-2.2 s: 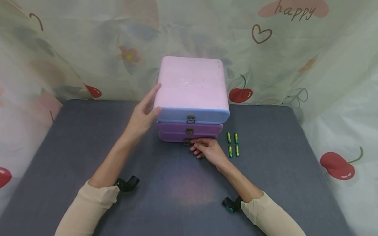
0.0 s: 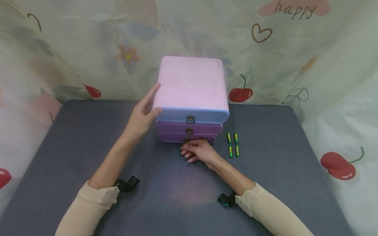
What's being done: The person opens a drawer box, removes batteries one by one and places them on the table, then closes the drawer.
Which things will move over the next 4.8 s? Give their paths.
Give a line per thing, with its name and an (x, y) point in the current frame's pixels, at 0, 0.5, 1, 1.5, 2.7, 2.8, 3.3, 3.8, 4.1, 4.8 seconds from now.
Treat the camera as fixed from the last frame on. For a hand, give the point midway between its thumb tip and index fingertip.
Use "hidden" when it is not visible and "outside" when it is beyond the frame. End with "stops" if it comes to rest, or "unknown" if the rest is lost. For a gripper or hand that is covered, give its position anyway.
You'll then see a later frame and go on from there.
purple plastic drawer: (186, 138) (187, 140) (187, 142) (188, 145) (189, 153) stops
right hand: (183, 146) (184, 150) (185, 154) (185, 159) (185, 174) (185, 174) (185, 179) (185, 181) (187, 183) (185, 185)

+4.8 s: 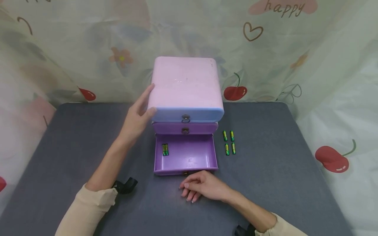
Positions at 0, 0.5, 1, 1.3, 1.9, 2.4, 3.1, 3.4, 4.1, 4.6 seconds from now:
right hand: (183, 185) (179, 184) (178, 178) (177, 168) (175, 157) (175, 153) (171, 151) (170, 150) stops

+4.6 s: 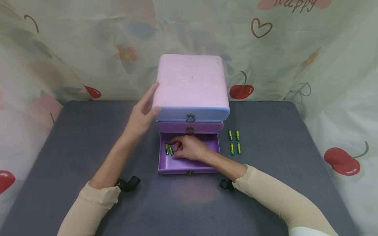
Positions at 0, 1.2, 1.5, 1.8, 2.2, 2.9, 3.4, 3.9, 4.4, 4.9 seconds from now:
green and yellow battery: (171, 149) (172, 150) (172, 151) (172, 151) (174, 154) (184, 153) (193, 152) (204, 150) (214, 151) (223, 153)
right hand: (172, 149) (172, 150) (172, 151) (173, 151) (175, 153) (184, 153) (193, 152) (203, 150) (213, 151) (222, 152)

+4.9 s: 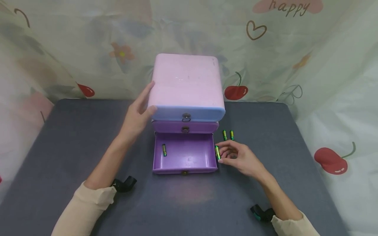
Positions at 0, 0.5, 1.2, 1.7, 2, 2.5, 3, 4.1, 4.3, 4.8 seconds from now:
green and yellow battery: (218, 153) (227, 156) (233, 161) (230, 162) stops
right hand: (217, 152) (225, 155) (230, 159) (228, 160) (228, 161) (228, 161) (229, 157) (212, 149) (207, 149) (196, 148)

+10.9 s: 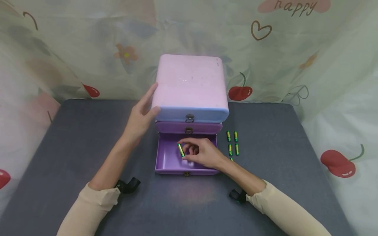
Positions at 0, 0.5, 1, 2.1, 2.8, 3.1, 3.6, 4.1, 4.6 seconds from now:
green and yellow battery: (181, 150) (190, 150) (200, 150) (229, 149) (240, 152) (242, 156) (241, 159) (240, 162) (239, 164)
right hand: (181, 150) (189, 149) (199, 150) (228, 148) (238, 152) (240, 154) (240, 157) (239, 160) (237, 162)

